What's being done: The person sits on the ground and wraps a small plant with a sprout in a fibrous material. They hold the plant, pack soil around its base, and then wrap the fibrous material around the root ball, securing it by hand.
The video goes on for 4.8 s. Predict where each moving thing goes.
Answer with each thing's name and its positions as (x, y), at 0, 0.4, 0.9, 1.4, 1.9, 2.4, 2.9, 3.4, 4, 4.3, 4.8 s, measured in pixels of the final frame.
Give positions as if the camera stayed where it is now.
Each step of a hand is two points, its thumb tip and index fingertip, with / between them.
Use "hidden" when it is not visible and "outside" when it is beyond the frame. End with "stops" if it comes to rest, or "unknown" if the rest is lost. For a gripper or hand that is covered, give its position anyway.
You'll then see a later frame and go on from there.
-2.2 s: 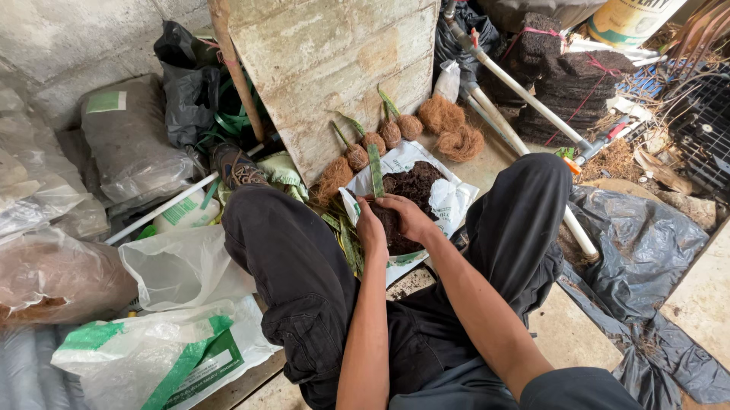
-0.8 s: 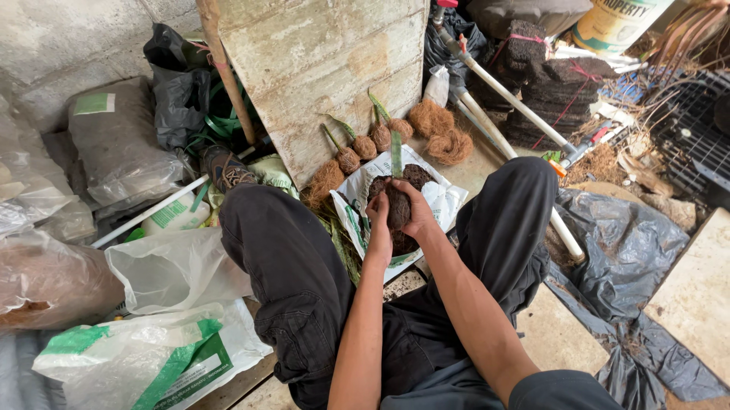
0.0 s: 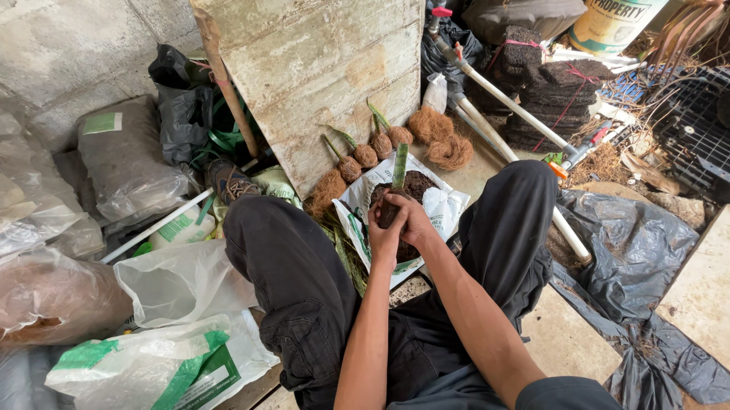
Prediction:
left hand: (405, 208)/(384, 198) (388, 204)/(382, 199) (386, 203)/(383, 201) (395, 205)/(382, 209) (402, 206)/(384, 206) (403, 206)/(379, 198) (412, 215)/(386, 198) (395, 207)/(385, 200) (383, 206)/(383, 200) (389, 208)/(384, 199) (389, 208)/(383, 199)
right hand: (389, 195)/(386, 193) (395, 187)/(382, 196) (390, 187)/(381, 199) (396, 187)/(381, 200) (399, 186)/(384, 196) (407, 185)/(389, 192) (401, 189)/(393, 191) (398, 190)/(389, 193) (397, 191)/(388, 195) (403, 188)/(389, 192) (390, 197)/(385, 197)

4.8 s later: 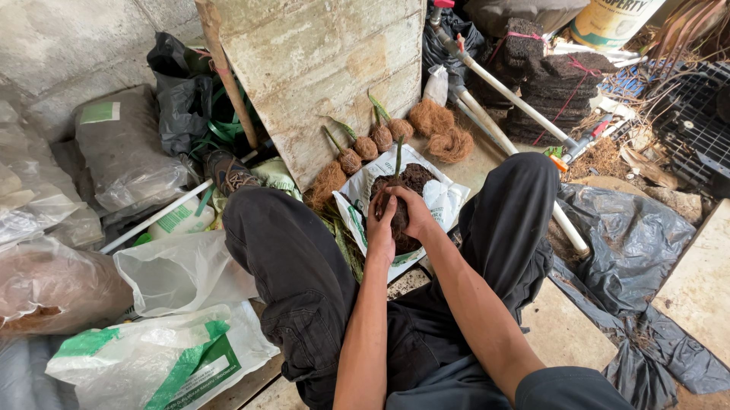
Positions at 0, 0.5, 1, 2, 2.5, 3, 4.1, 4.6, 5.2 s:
soil ball with green leaf cutting: (394, 208) (401, 200) (396, 198) (385, 198) (360, 218) (358, 219) (361, 226) stops
left hand: (390, 199)/(384, 191) (397, 200)/(381, 187) (411, 204)/(385, 186) (371, 189)/(366, 190) (362, 204)/(358, 209) (365, 207)/(353, 210) (373, 218)/(367, 224) stops
right hand: (391, 188)/(386, 189) (414, 170)/(389, 175) (395, 182)/(386, 180) (391, 176)/(378, 180) (403, 182)/(394, 191) (393, 225)/(402, 235) (394, 249)/(393, 220) (394, 260)/(383, 238) (384, 260)/(390, 259)

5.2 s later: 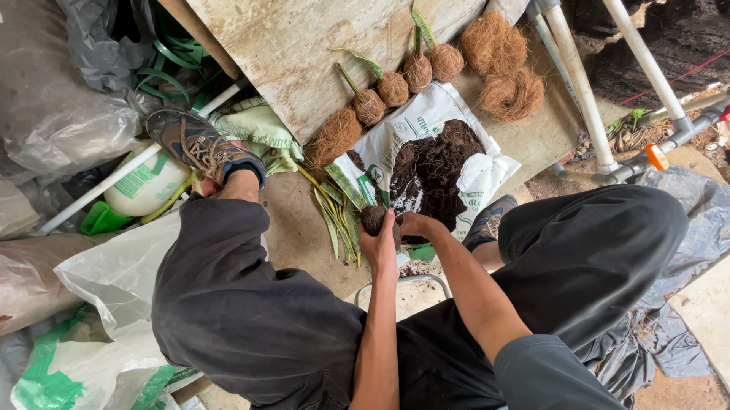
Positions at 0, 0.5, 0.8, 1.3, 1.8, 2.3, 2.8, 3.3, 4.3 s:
soil ball with green leaf cutting: (373, 219) (378, 217) (388, 219) (403, 224) (421, 212) (419, 211) (424, 219) (429, 221) (430, 224)
left hand: (389, 212)/(379, 213) (397, 213)/(384, 212) (408, 222)/(394, 214) (425, 232)/(396, 212) (449, 235)/(402, 205) (440, 221)/(389, 197) (403, 206)/(396, 190) (420, 207)/(413, 192) (416, 212)/(412, 192)
right hand: (395, 235)/(401, 232) (415, 189)/(410, 188) (415, 184)/(410, 172) (448, 164)/(441, 173) (472, 170)/(444, 177) (454, 176)/(424, 179) (434, 188)/(420, 196) (435, 189)/(430, 184) (434, 197)/(430, 187)

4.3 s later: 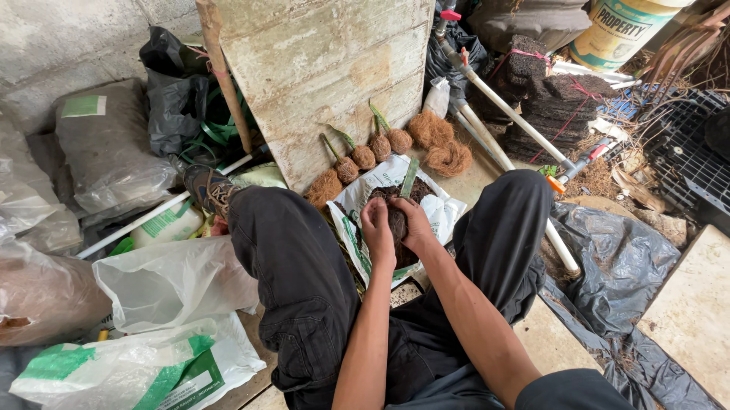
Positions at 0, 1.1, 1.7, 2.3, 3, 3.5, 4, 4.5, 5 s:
left hand: (380, 200)/(378, 197) (358, 211)/(366, 211) (359, 211)/(371, 216) (361, 212)/(379, 205) (361, 220)/(379, 201) (359, 222)/(377, 203) (361, 215)/(373, 215) (362, 212)/(379, 204) (360, 214)/(377, 206)
right hand: (395, 200)/(392, 197) (392, 199)/(381, 195) (386, 208)/(390, 204) (403, 191)/(392, 200) (396, 208)/(385, 195) (384, 217)/(383, 188) (381, 211)/(386, 200) stops

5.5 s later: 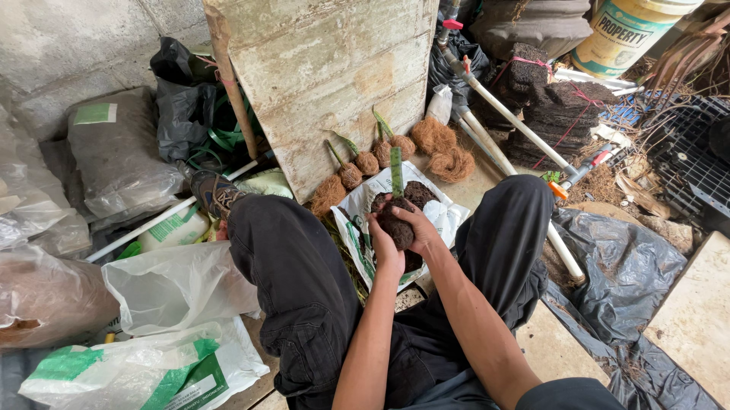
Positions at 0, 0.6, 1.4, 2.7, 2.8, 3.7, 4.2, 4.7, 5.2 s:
left hand: (367, 218)/(382, 210) (371, 212)/(377, 214) (366, 217)/(381, 212) (358, 219)/(375, 212) (358, 217)/(365, 210) (357, 218)/(376, 210) (361, 225)/(377, 216) (362, 217)/(382, 208) (362, 219)/(371, 218)
right hand: (394, 209)/(389, 197) (400, 202)/(395, 191) (416, 192)/(389, 192) (387, 211)/(392, 204) (393, 209)/(386, 195) (386, 215)/(383, 194) (380, 215)/(382, 206) (390, 210)/(391, 203) (396, 195)/(390, 203)

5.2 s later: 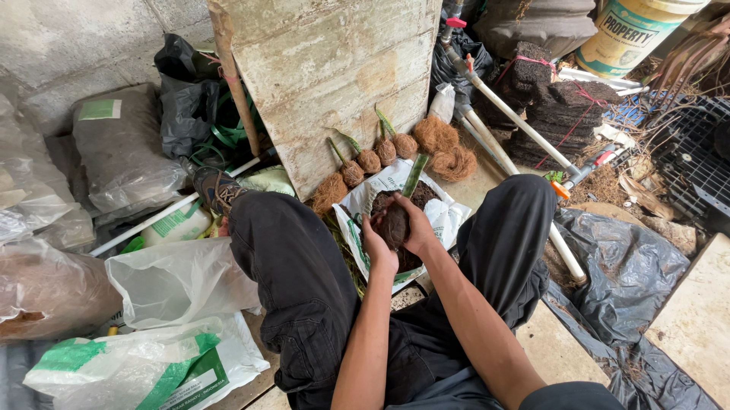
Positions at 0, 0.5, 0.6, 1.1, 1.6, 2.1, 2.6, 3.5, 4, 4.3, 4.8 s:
soil ball with green leaf cutting: (392, 223) (392, 226) (393, 226) (389, 221) (398, 220) (392, 218) (390, 215) (391, 213) (392, 214) (396, 214) (406, 210)
left hand: (363, 217)/(373, 216) (360, 219)/(375, 217) (363, 220)/(375, 215) (357, 220)/(376, 212) (387, 208)/(386, 205) (383, 208)/(383, 204) (391, 210)/(381, 206) (407, 216)/(381, 209) (400, 210)/(381, 209) (403, 212)/(387, 205) (425, 221)/(385, 195)
right hand: (397, 194)/(391, 201) (393, 204)/(380, 193) (393, 204)/(380, 195) (402, 200)/(386, 197) (403, 197)/(394, 199) (402, 201)/(388, 196) (397, 197)/(387, 193) (406, 192)/(387, 196) (405, 195)/(390, 200) (405, 193)/(400, 195) (423, 191)/(403, 194)

